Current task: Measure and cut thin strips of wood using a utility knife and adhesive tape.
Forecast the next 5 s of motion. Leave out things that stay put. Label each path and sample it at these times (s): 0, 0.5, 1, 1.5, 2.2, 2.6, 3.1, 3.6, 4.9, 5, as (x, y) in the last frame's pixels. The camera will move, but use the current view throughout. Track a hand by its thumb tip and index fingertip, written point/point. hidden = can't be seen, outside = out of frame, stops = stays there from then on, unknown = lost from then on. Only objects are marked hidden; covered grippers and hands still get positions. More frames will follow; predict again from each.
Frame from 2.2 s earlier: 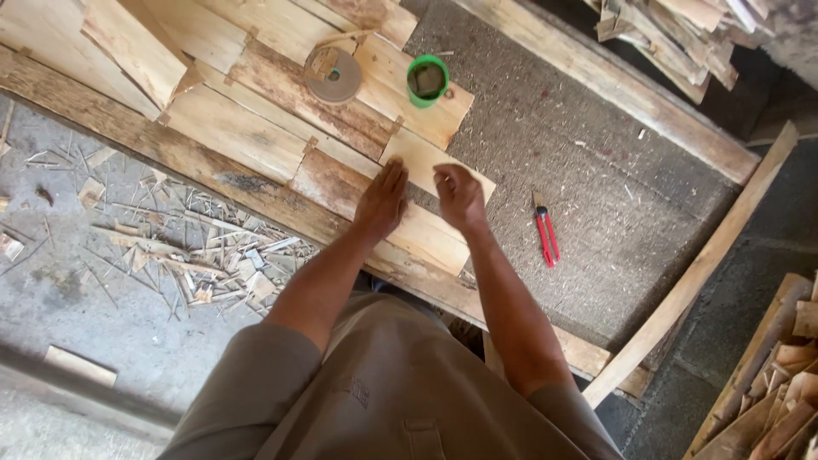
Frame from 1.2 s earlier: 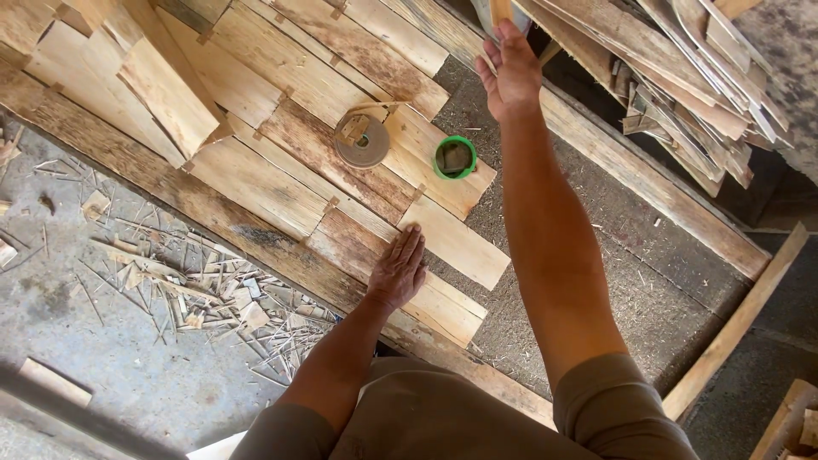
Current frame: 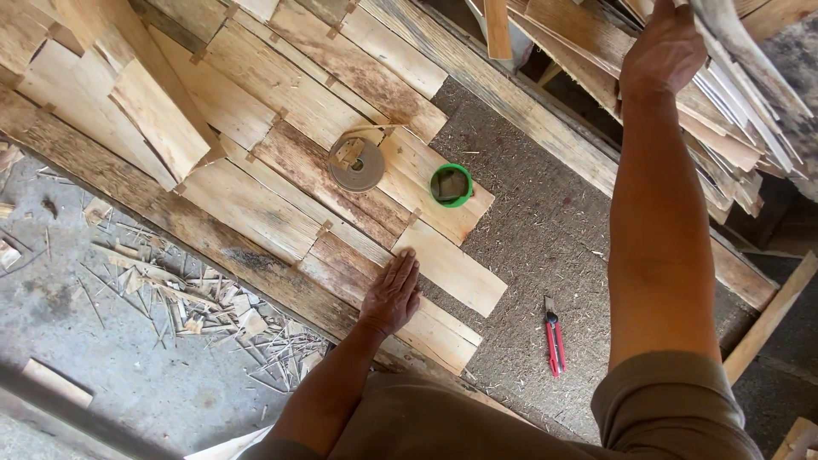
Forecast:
narrow wood veneer strip: hidden hidden hidden hidden (600, 231) (572, 344) (513, 354) (493, 345) (501, 353) (502, 353)
left hand: (418, 290)/(415, 258) (420, 291)/(417, 258) (419, 291)/(416, 258) (422, 292)/(419, 258) (425, 297)/(423, 267) (431, 293)/(431, 278) (430, 302)/(432, 285) (416, 305)/(429, 287) stops
right hand: (662, 22)/outside (643, 41)/(666, 17) (671, 16)/(681, 15) unknown

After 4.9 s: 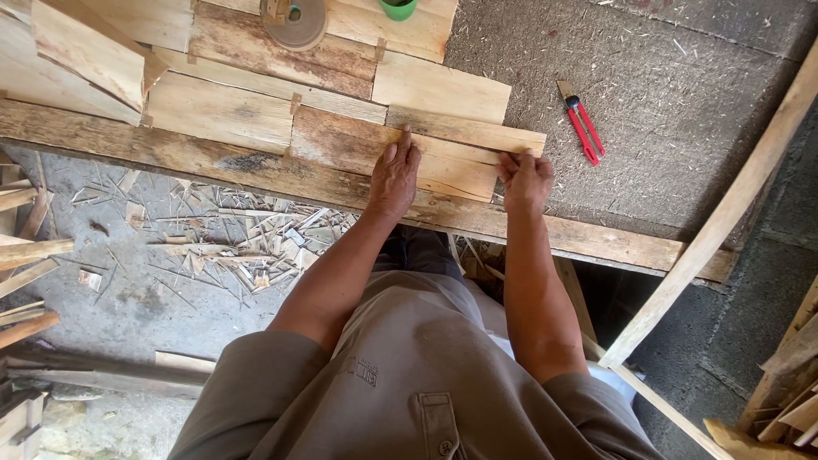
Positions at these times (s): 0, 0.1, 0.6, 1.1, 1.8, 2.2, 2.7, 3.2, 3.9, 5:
red utility knife: (580, 124) (580, 124) (580, 124) (580, 124) (561, 102) (438, 116) (414, 112) (415, 113) (410, 115) (443, 117)
narrow wood veneer strip: (465, 132) (468, 129) (489, 119) (413, 126) stops
left hand: (405, 164)/(410, 143) (404, 164)/(411, 144) (406, 164)/(412, 143) (403, 167)/(409, 131) stops
right hand: (526, 149)/(523, 151) (540, 151)/(537, 151) (539, 154)/(535, 153) (564, 149)/(571, 144) (563, 121)/(572, 111) (455, 117)/(453, 115) (440, 116)/(430, 108) (441, 117)/(431, 109) (442, 127)/(426, 109) (478, 121)/(461, 114)

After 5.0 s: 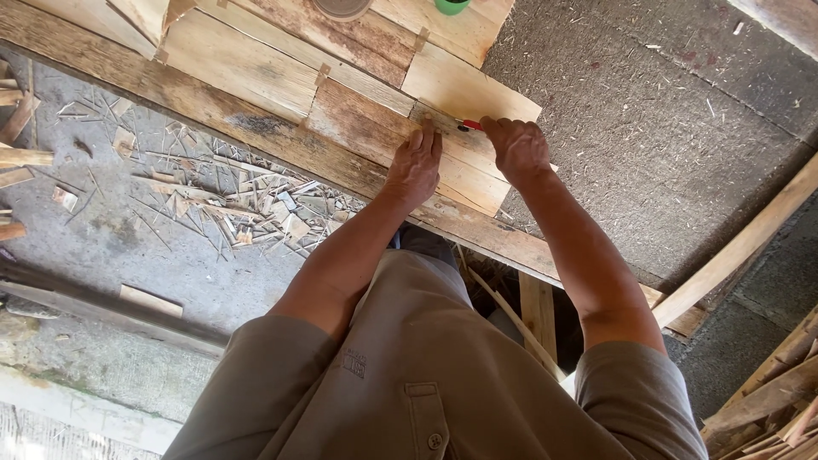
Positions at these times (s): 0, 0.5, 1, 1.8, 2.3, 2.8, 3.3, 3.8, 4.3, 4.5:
red utility knife: (473, 125) (487, 133) (501, 141) (512, 153) (530, 163) (548, 173) (560, 182) (587, 196) (639, 216) (641, 221)
left hand: (428, 165)/(432, 127) (428, 166)/(432, 128) (428, 165)/(433, 128) (426, 170)/(447, 131) stops
right hand: (505, 137)/(490, 125) (515, 137)/(504, 134) (527, 149)/(518, 146) (542, 164)/(528, 158) (558, 168)/(543, 164) (569, 175)/(560, 177) (578, 184)/(570, 184) (608, 202)/(597, 199) (634, 216)/(642, 212) (590, 184)/(595, 181)

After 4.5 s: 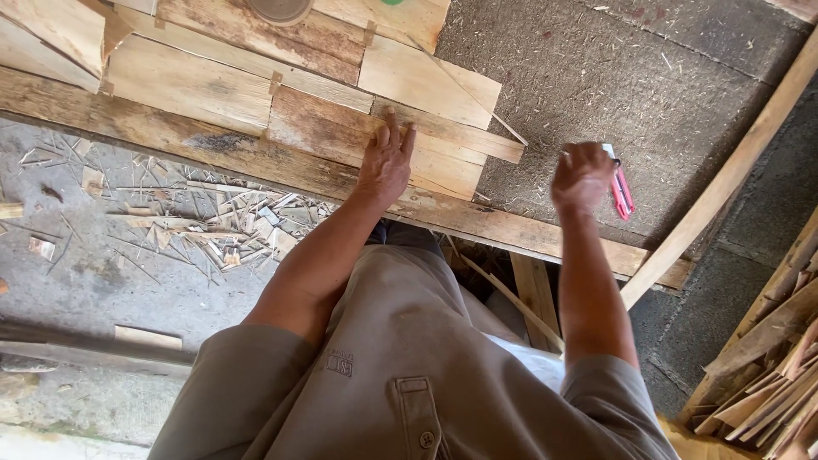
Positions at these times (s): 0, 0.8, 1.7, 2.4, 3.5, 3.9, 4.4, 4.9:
narrow wood veneer strip: (447, 130) (441, 124) (443, 128) (443, 129) (438, 123) (435, 123) (426, 128) (395, 142)
long thin wood sliver: (468, 92) (485, 95) (469, 104) (471, 99) (426, 72) (383, 60) (338, 114) (128, 202)
left hand: (397, 155)/(410, 119) (395, 153)/(411, 118) (392, 149)/(411, 117) (391, 155)/(410, 115) (392, 151)/(408, 112) (393, 151)/(405, 112) (391, 138)/(398, 114) (393, 146)/(386, 109)
right hand: (562, 151)/(566, 147) (513, 144)/(507, 146) (505, 149)/(518, 139) (500, 148)/(520, 138) (479, 112)/(485, 98) (476, 110)/(470, 92) (501, 136)/(490, 134) (454, 158)/(455, 158)

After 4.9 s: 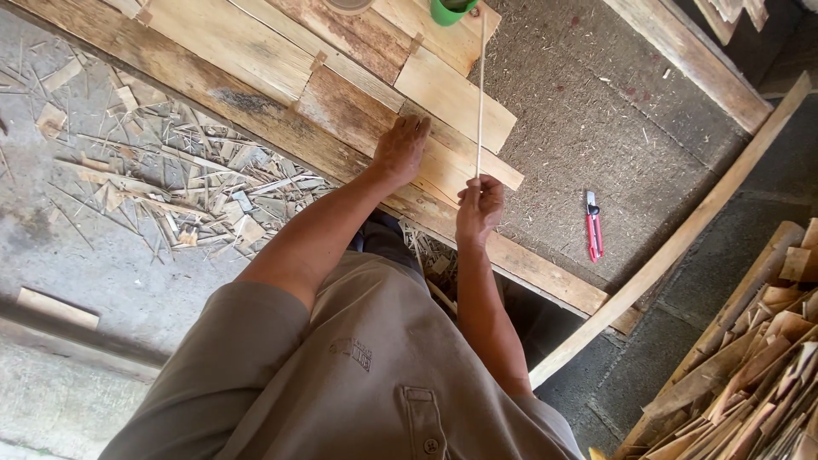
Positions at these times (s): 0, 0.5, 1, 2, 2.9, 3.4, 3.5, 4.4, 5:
long thin wood sliver: (482, 96) (377, 184) (384, 213) hidden (356, 233) (322, 174) (310, 161) hidden hidden
small piece of brown tape: hidden hidden hidden hidden hidden outside outside (365, 22) (414, 11)
left hand: (418, 152)/(422, 117) (366, 149)/(373, 157) (256, 188)/(257, 191) (309, 199)/(313, 207) outside outside outside (359, 11)/(366, 10) (408, 3)/outside
right hand: (475, 177)/(476, 177) (385, 188)/(385, 187) (381, 215)/(380, 209) (397, 304)/(377, 306) (350, 274)/(359, 273) (353, 162)/(340, 150) (335, 153)/(325, 142) (370, 24)/outside (421, 19)/(423, 18)

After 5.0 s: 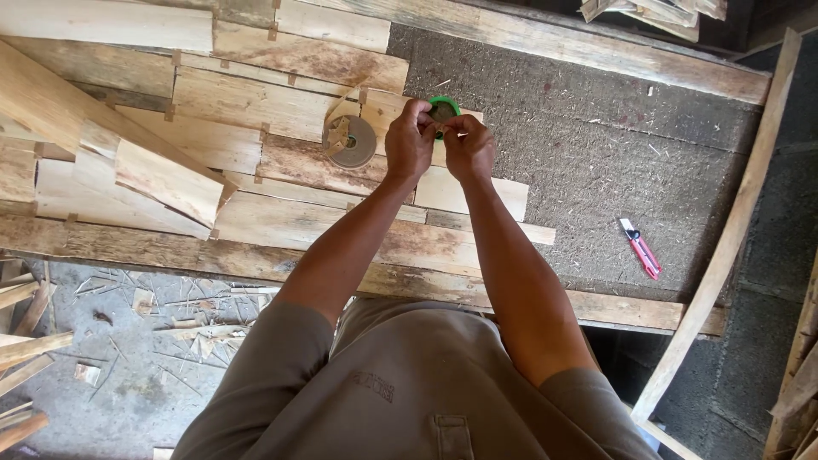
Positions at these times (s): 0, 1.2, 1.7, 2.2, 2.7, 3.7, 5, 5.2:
small piece of brown tape: (440, 125) (447, 122) (437, 118) (436, 125) (429, 156) (429, 214) stops
left hand: (434, 123)/(428, 107) (426, 109)/(402, 99) (435, 119)/(419, 92) (429, 118)/(415, 93) (425, 156)/(407, 142) (420, 256)/(416, 243) stops
right hand: (447, 128)/(447, 125) (460, 123)/(477, 114) (466, 121)/(467, 110) (449, 157)/(442, 118) (436, 157)/(436, 158) (432, 214)/(437, 212) (430, 212)/(437, 210) (428, 208)/(438, 207)

